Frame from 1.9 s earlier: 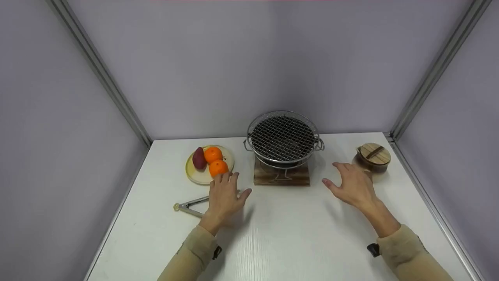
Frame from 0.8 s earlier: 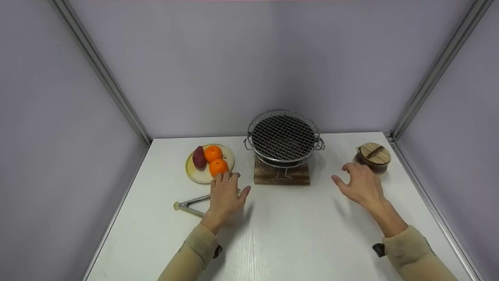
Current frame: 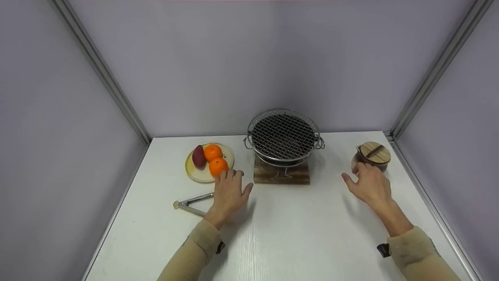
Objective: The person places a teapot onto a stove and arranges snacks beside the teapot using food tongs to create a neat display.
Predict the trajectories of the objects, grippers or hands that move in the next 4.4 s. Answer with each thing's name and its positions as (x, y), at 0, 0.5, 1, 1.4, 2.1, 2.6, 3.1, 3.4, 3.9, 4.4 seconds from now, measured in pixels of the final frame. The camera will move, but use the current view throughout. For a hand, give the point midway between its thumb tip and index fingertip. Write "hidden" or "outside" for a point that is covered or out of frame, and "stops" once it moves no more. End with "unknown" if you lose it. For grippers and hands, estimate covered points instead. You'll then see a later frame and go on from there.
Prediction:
left hand: (245, 179) (248, 179) (251, 178) (254, 178) (259, 177) (263, 176) (266, 177) stops
right hand: (349, 175) (355, 177) (360, 177) (364, 176) (364, 175) (365, 175) stops

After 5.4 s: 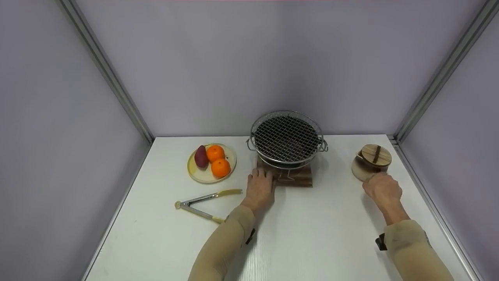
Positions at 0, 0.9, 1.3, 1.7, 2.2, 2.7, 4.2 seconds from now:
ceramic teapot with wooden lid: (371, 163) (370, 163) (370, 163) (365, 162) (364, 159) (363, 152) (348, 120)
right hand: (375, 186) (381, 185) (380, 184) (378, 183) (376, 177) (375, 170) (363, 138)

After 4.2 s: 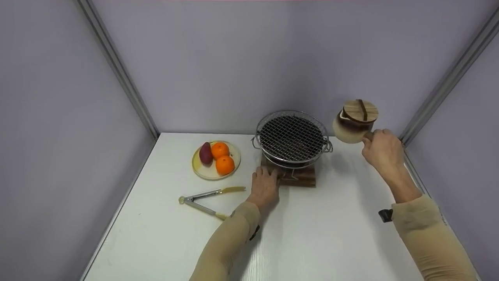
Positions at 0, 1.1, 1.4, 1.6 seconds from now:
ceramic teapot with wooden lid: (355, 122) (329, 113) (323, 110) (319, 109)
right hand: (369, 140) (344, 128) (338, 125) (335, 125)

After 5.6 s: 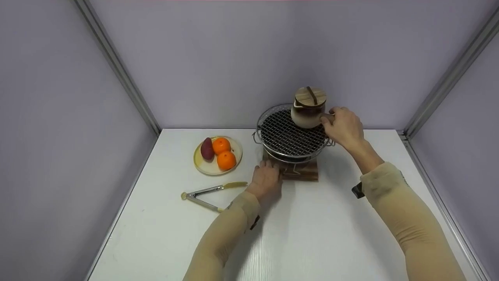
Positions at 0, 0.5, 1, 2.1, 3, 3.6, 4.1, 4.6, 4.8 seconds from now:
left hand: (277, 173) (276, 174) (267, 169) (257, 168) (243, 170) (231, 177) (230, 188) (227, 197) (225, 200)
right hand: (327, 116) (331, 116) (335, 130) (331, 157) (323, 170) (314, 175) (307, 178) (302, 179) (301, 180)

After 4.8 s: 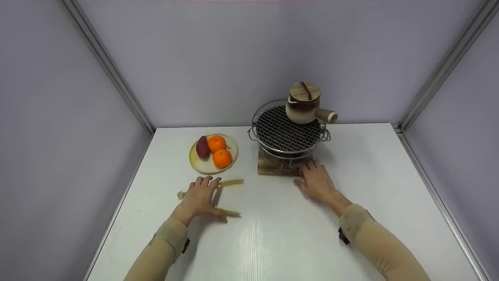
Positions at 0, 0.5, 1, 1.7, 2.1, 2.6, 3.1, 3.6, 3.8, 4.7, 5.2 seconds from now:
metal tongs with yellow tips: (223, 184) (222, 183) (221, 183) (217, 181) (213, 176) (208, 168) (200, 162) (198, 162) (197, 161) (207, 165) (208, 165)
left hand: (222, 198) (220, 200) (218, 199) (216, 196) (215, 188) (207, 183) (201, 177) (200, 174) (200, 174) (209, 177) (210, 178)

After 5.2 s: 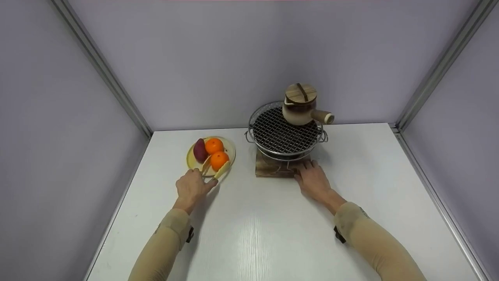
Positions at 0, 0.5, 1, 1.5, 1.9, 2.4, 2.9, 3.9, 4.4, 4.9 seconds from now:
metal tongs with yellow tips: (203, 169) (203, 170) (200, 168) (200, 164) (200, 157) (203, 150) (206, 138) (221, 126) (231, 121) (236, 116)
orange: (220, 161) (220, 160) (218, 159) (219, 154) (221, 146) (224, 140) (228, 129) (244, 120) (254, 117) (259, 113)
left hand: (207, 181) (207, 181) (204, 181) (205, 176) (205, 168) (207, 158) (210, 152) (224, 136) (233, 130) (239, 126)

